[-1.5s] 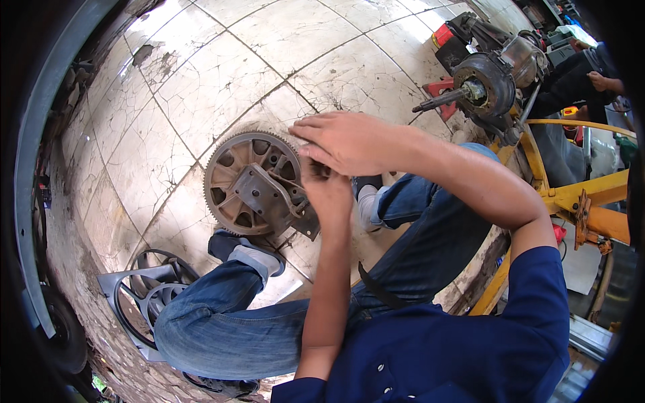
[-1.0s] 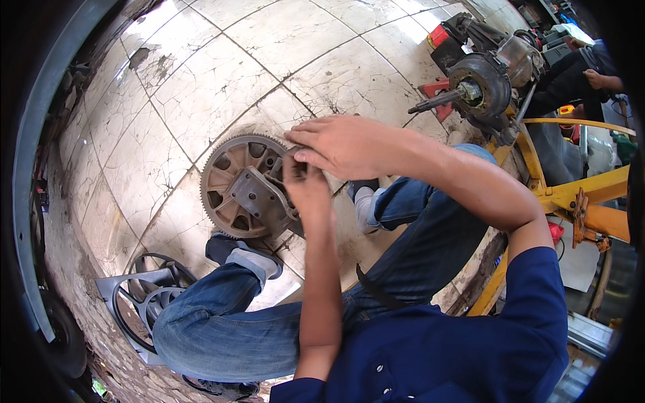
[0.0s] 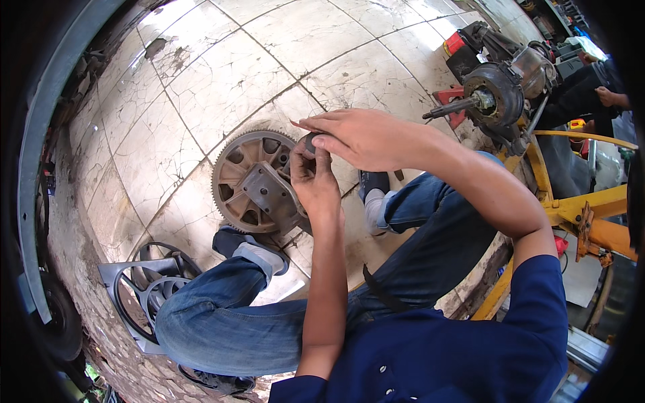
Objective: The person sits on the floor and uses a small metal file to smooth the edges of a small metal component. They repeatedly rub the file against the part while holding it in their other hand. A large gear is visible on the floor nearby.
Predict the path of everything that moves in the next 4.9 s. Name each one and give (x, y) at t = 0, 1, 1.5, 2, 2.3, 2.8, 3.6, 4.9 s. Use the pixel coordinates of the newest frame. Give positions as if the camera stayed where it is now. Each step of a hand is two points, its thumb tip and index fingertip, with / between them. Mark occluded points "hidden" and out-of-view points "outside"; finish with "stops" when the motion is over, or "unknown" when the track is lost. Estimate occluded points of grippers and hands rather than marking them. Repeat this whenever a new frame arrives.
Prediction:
red abrasive strip (file or sandpaper): (300, 124) (327, 110) (326, 121) (323, 130) (322, 129) (318, 128) (325, 129) (316, 137)
small dark metal bushing: (313, 143) (325, 153) (320, 161) (320, 161) (320, 161) (320, 161) (320, 161) hidden
small dark metal bushing: hidden hidden hidden hidden hidden hidden (301, 195) (318, 169)
left hand: (322, 144)/(316, 141) (321, 154)/(317, 150) (293, 151)/(294, 144) (276, 169)/(280, 159) (276, 165)/(280, 155) (298, 180)/(296, 174) (305, 202)/(307, 193) (329, 182)/(301, 160)
right hand: (317, 141)/(308, 121) (340, 119)/(338, 115) (342, 129)/(350, 132) (337, 138)/(334, 133) (335, 137)/(337, 137) (333, 136)/(339, 140) (332, 141)/(331, 131) (339, 153)/(315, 133)

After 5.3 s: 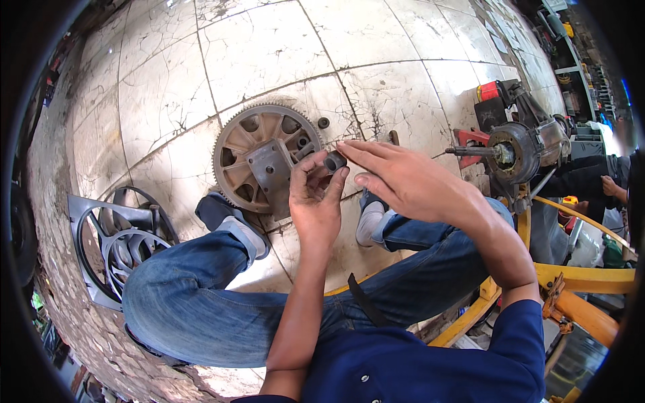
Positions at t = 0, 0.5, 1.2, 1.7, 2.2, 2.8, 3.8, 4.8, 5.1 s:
red abrasive strip (file or sandpaper): (343, 145) (345, 149) (353, 150) (342, 157) (333, 157) (333, 153) (331, 158) hidden hidden
small dark metal bushing: (335, 161) (340, 181) (338, 160) (334, 170) (326, 170) hidden hidden hidden hidden
left hand: (345, 173)/(323, 154) (353, 182)/(339, 165) (348, 175)/(325, 152) (343, 180)/(325, 158) (325, 172)/(317, 160) (327, 173)/(335, 163) (345, 186)/(344, 167) (337, 188)/(339, 169) (325, 179)/(326, 160)
right hand: (360, 179)/(347, 146) (353, 177)/(348, 147) (372, 175)/(350, 140) (353, 189)/(344, 150) (343, 188)/(335, 147) (342, 183)/(331, 148) (341, 178)/(329, 150) (337, 188)/(324, 153) (340, 192)/(326, 152)

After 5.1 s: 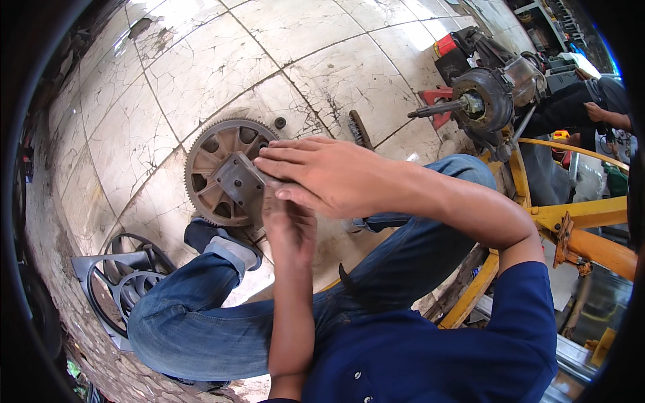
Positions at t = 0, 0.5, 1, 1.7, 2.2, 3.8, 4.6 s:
red abrasive strip (file or sandpaper): hidden (262, 151) (270, 123) (257, 143) (258, 152) (285, 118) (272, 151)
small dark metal bushing: hidden hidden (292, 170) (281, 165) (264, 166) (290, 170) (293, 176)
left hand: (275, 183)/(276, 164) (291, 181)/(289, 163) (284, 192)/(273, 158) (289, 180)/(264, 165) (274, 175)/(257, 166) (292, 191)/(272, 161) (305, 188)/(278, 172)
right hand: (282, 194)/(264, 159) (286, 169)/(271, 144) (295, 142)/(268, 111) (287, 181)/(262, 135) (288, 191)/(266, 147) (311, 130)/(286, 107) (297, 181)/(279, 145)

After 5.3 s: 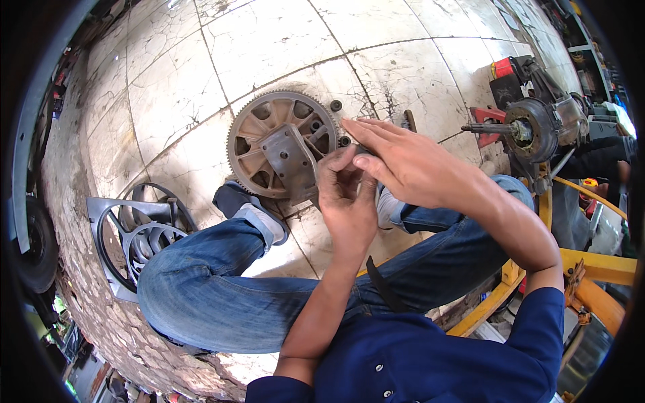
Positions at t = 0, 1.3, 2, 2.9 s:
red abrasive strip (file or sandpaper): (348, 127) (346, 134) (383, 86) (404, 112)
small dark metal bushing: (363, 154) (348, 152) (382, 166) (372, 156)
left hand: (370, 168)/(352, 148) (348, 155)/(338, 145) (367, 185)/(366, 141) (384, 162)/(369, 158)
right hand: (361, 163)/(354, 122) (359, 160)/(350, 129) (404, 101)/(386, 77) (418, 128)/(406, 109)

